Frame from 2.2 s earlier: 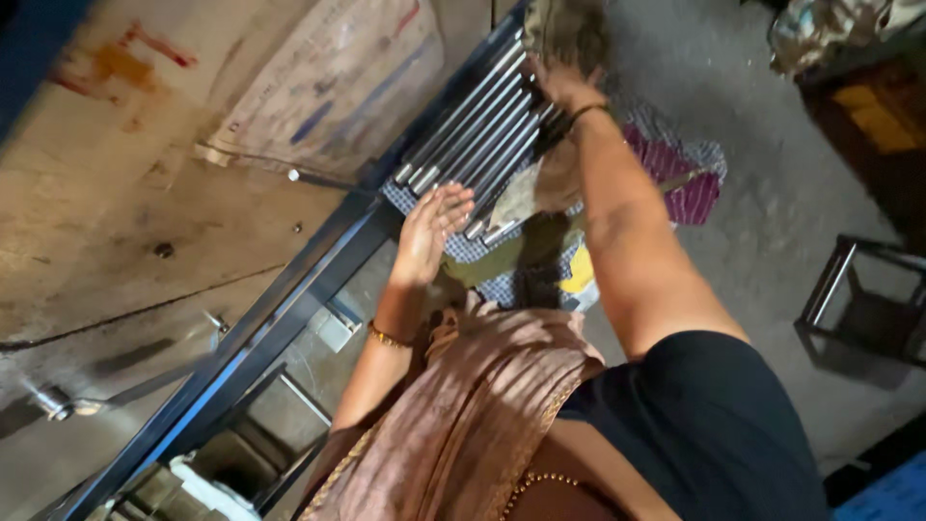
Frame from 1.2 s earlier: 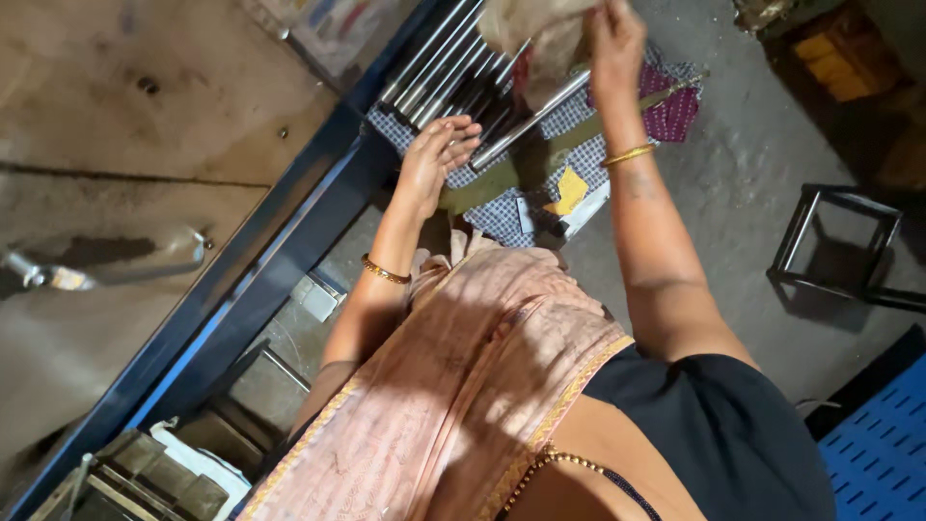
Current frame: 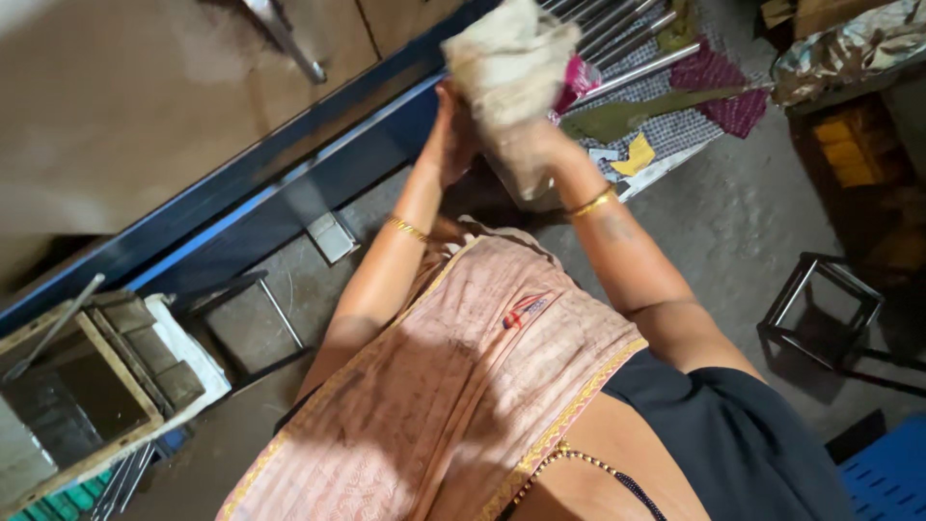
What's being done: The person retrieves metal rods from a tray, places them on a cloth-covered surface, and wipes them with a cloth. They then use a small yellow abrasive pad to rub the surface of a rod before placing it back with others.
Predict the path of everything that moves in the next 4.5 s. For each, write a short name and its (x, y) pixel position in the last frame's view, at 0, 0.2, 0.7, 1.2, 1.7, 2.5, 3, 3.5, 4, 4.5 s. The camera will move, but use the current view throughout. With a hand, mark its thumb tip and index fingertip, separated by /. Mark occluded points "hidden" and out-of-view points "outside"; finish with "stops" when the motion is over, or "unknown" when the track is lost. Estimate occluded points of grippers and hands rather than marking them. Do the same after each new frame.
beige rag with pink patch: (514, 80) (481, 105) (457, 118) (521, 76) (643, 36) (569, 31) (524, 75) (492, 83) (490, 94) (570, 79)
shiny hollow steel rod: (631, 77) (631, 77) (631, 77) (631, 77) (631, 77) (631, 77) (631, 77) (639, 73) (608, 52) (583, 36)
left hand: (464, 87)/(473, 64) (472, 89)/(479, 69) (451, 50)/(480, 45) (499, 32)/(528, 6) (548, 31)/(568, 11) (537, 49)/(560, 33) (470, 60)/(500, 43) (439, 78)/(464, 62) (456, 78)/(478, 66) (559, 46)/(579, 42)
right hand: (496, 101)/(491, 60) (445, 123)/(461, 71) (475, 109)/(482, 97) (503, 40)/outside (551, 55)/outside (550, 17)/(536, 1) (591, 22)/(586, 21) (567, 98)/(562, 92) (647, 30)/(656, 0) (602, 12)/outside

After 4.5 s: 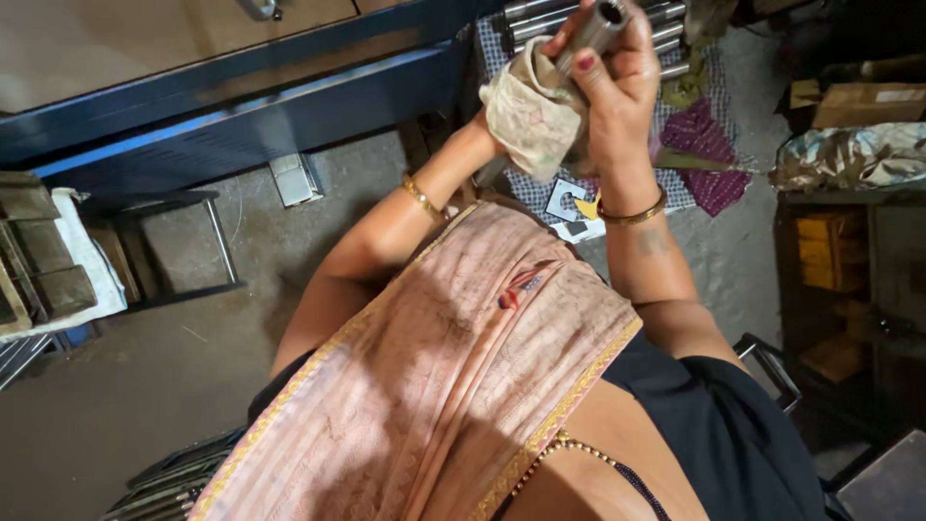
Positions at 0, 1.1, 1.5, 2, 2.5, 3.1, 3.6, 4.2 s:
beige rag with pink patch: (535, 113) (465, 94) (427, 27) (394, 5) outside (398, 15) (535, 88) (488, 119)
shiny hollow steel rod: (564, 69) (691, 74) (620, 60) (499, 86) (503, 53) outside (485, 11) (637, 39)
left hand: (550, 67)/(575, 69) (464, 57)/(485, 49) (422, 17)/outside outside outside outside (517, 69)/(534, 69) (517, 94)/(531, 95)
right hand: (579, 54)/(596, 12) (856, 128)/(924, 41) (736, 103)/(784, 47) (566, 176)/(574, 150) (549, 169)/(557, 150) (557, 135)/(589, 117) (540, 103)/(532, 114) (746, 32)/outside

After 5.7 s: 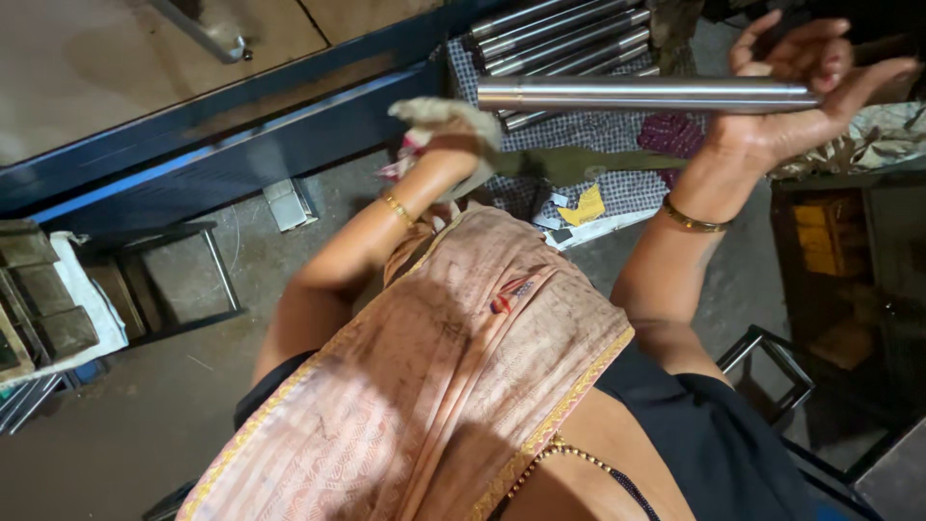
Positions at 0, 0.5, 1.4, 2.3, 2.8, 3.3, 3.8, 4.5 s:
beige rag with pink patch: (441, 133) (614, 80) (603, 91) stops
shiny hollow steel rod: (644, 94) (632, 90) (386, 127) (341, 180) (247, 260) (258, 286) (190, 311) (224, 290)
olive green cloth swab: (586, 164) (586, 164) (588, 171) (645, 134) (461, 237) (459, 290) (424, 256) (298, 273)
left hand: (481, 154)/(488, 140) (586, 107)/(587, 90) (356, 89)/(373, 115) (304, 141)/(311, 162) (181, 254)/(206, 268) (198, 275)/(229, 294) (101, 315)/(131, 322) (177, 263)/(197, 280)
right hand: (905, 70)/(835, 93) (862, 90)/(801, 109) (633, 149)/(633, 164) (800, 68)/(808, 44) (511, 187)/(491, 172) (405, 282)/(377, 256) (557, 233)/(537, 206) (380, 150)/(339, 151)

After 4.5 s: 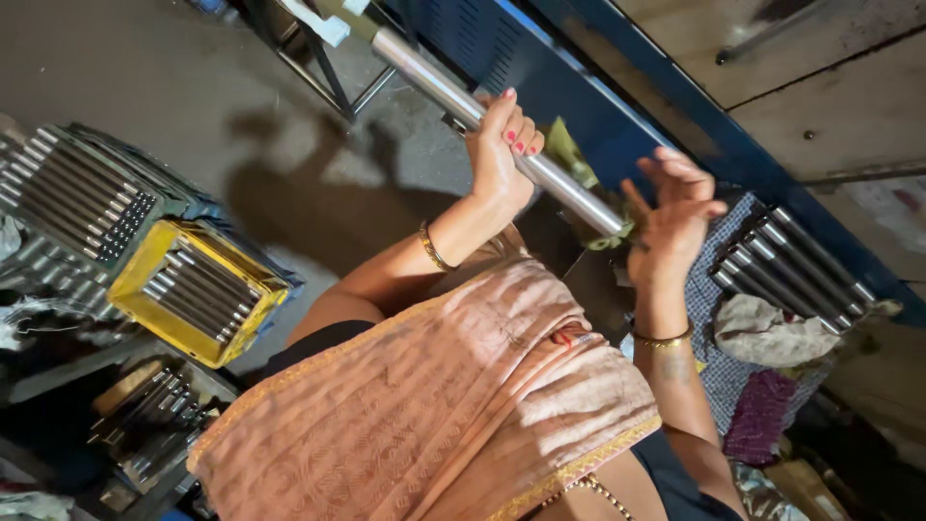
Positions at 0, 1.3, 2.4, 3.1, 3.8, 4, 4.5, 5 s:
shiny hollow steel rod: (499, 133) (515, 228) (571, 174) (493, 200) (435, 181) (429, 184) (416, 186) (421, 191)
olive green cloth swab: (586, 195) (699, 360) (644, 251) stops
left hand: (513, 88)/(497, 108) (529, 244)/(538, 239) (571, 189)/(579, 175) (514, 211)/(510, 185) (455, 211)/(449, 197) (449, 217)/(438, 208) (434, 223)/(426, 212) (428, 226)/(424, 208)
right hand: (721, 209)/(672, 172) (821, 435)/(812, 430) (677, 232)/(734, 192) (499, 220)/(491, 188) (435, 198)/(428, 166) (427, 195)/(423, 164) (443, 173)/(426, 161) (427, 203)/(422, 173)

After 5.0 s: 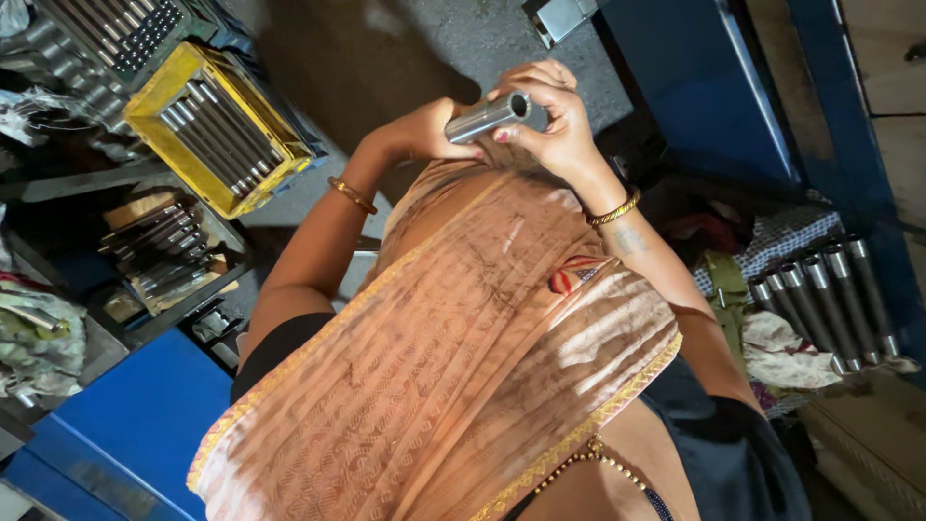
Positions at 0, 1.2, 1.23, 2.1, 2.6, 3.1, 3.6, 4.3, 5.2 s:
shiny hollow steel rod: (486, 117) (420, 82) (421, 81) (508, 95) (505, 74) (493, 78) (502, 91) (571, 88) (657, 167)
left hand: (480, 159)/(481, 133) (430, 104)/(438, 79) (431, 105)/(438, 81) (487, 87)/(500, 74) (484, 6)/(495, 22) (484, 11)/(488, 24) (502, 18)/(506, 27) (598, 61)/(605, 71) (686, 132)/(683, 140)
right hand: (491, 140)/(496, 99) (477, 144)/(512, 103) (477, 146)/(511, 100) (516, 119)/(520, 95) (499, 129)/(530, 105) (478, 130)/(518, 100) (492, 138)/(518, 106) (656, 266)/(670, 262) (645, 340)/(644, 342)

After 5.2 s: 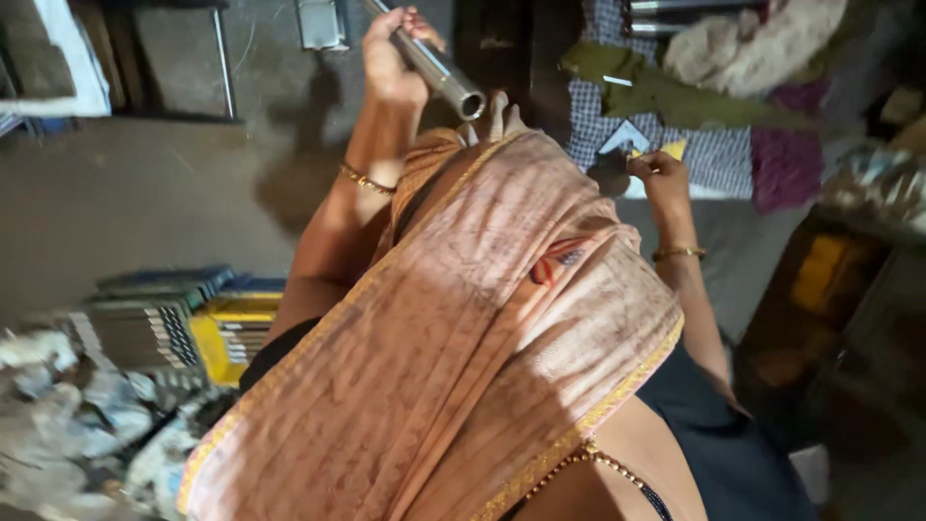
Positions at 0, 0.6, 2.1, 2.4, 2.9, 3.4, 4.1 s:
shiny hollow steel rod: (422, 55) (397, 70) (390, 69) (386, 63) (389, 54) stops
small yellow abrasive pad: (632, 153) (527, 77) (473, 103) (480, 97) (486, 83) (490, 83) hidden
left hand: (401, 6)/(407, 14) (374, 38)/(378, 48) (367, 42)/(372, 54) (361, 34)/(368, 47) (361, 22)/(369, 36) stops
right hand: (629, 160)/(631, 161) (546, 69)/(551, 64) (497, 112)/(474, 90) (501, 110)/(480, 83) (492, 99)/(495, 77) (498, 83)/(504, 77) (500, 99)/(497, 87)

